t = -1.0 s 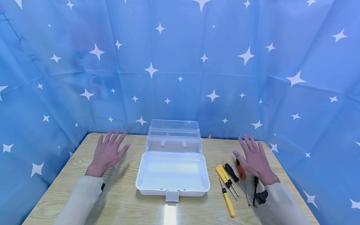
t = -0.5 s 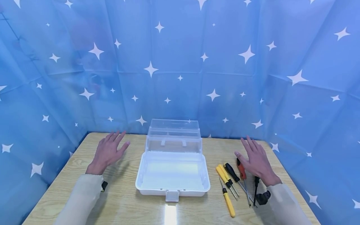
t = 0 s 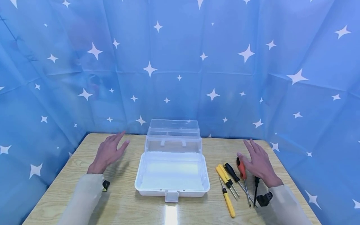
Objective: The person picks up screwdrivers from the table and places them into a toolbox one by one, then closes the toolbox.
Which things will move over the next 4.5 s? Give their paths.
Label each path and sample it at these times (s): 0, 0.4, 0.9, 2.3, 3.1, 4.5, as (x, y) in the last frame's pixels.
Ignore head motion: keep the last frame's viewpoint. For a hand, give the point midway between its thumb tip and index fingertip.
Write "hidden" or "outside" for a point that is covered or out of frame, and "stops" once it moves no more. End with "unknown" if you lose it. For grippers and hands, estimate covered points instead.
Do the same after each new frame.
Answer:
left hand: (130, 136) (130, 135) (131, 134) (144, 134) (148, 132) (154, 131)
right hand: (247, 148) (250, 149) (254, 150) (263, 160) (266, 164) (263, 166)

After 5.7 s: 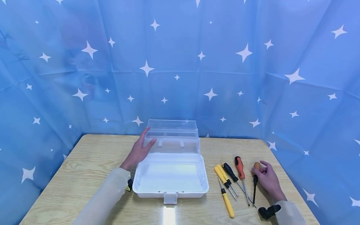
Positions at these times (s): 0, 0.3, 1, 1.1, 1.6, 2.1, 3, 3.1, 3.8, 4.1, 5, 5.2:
orange-handled screwdriver with black shaft: (255, 180) (256, 179) (260, 175) (260, 176) (264, 176) (263, 172) (260, 166) (259, 165) (254, 161) (252, 160) (244, 156) (241, 156)
right hand: (262, 165) (264, 164) (270, 163) (271, 163) (275, 162) (274, 158) (266, 152) (266, 152) (257, 145) (254, 143) (243, 140) (239, 140)

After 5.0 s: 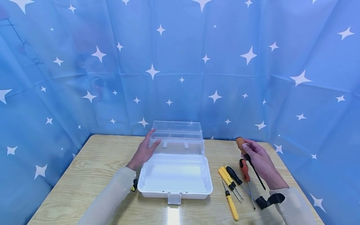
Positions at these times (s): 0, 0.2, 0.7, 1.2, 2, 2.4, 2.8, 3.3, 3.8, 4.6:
orange-handled screwdriver with black shaft: (248, 158) (245, 158) (234, 158) (220, 158) (202, 159) (195, 160) (188, 161) (183, 164) (180, 167) (177, 172)
right hand: (247, 142) (243, 142) (230, 144) (215, 146) (197, 151) (191, 153) (185, 157) (179, 160) (176, 163) (172, 170)

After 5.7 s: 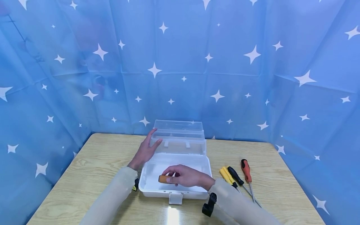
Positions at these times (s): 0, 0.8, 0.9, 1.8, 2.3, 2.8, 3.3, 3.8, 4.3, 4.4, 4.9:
orange-handled screwdriver with black shaft: (173, 181) (173, 185) (173, 185) (174, 187) stops
right hand: (168, 179) (169, 183) (169, 183) (170, 186) (170, 187) (171, 186) (171, 185) (171, 183) (173, 180) (173, 180) (178, 178)

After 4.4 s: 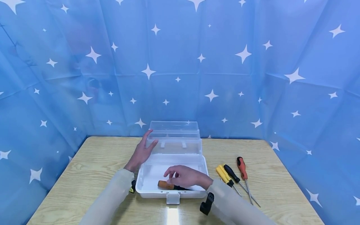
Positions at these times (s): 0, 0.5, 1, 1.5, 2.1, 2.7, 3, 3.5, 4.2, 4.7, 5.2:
right hand: (170, 180) (175, 178) (185, 169) (198, 158) (215, 154) (224, 153) (229, 153) (238, 155) (247, 156) (248, 159) (246, 161)

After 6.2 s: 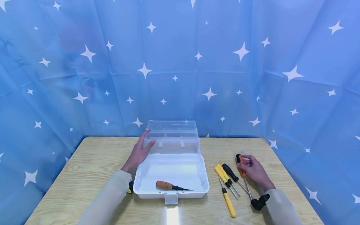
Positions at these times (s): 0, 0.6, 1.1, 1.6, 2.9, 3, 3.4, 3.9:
red and black handled screwdriver: (244, 175) (246, 172) (249, 171) (252, 169) (255, 166) (254, 165) (251, 163) (249, 162)
right hand: (245, 161) (249, 157) (254, 156) (255, 153) (255, 149) (254, 149) (251, 146) (248, 144)

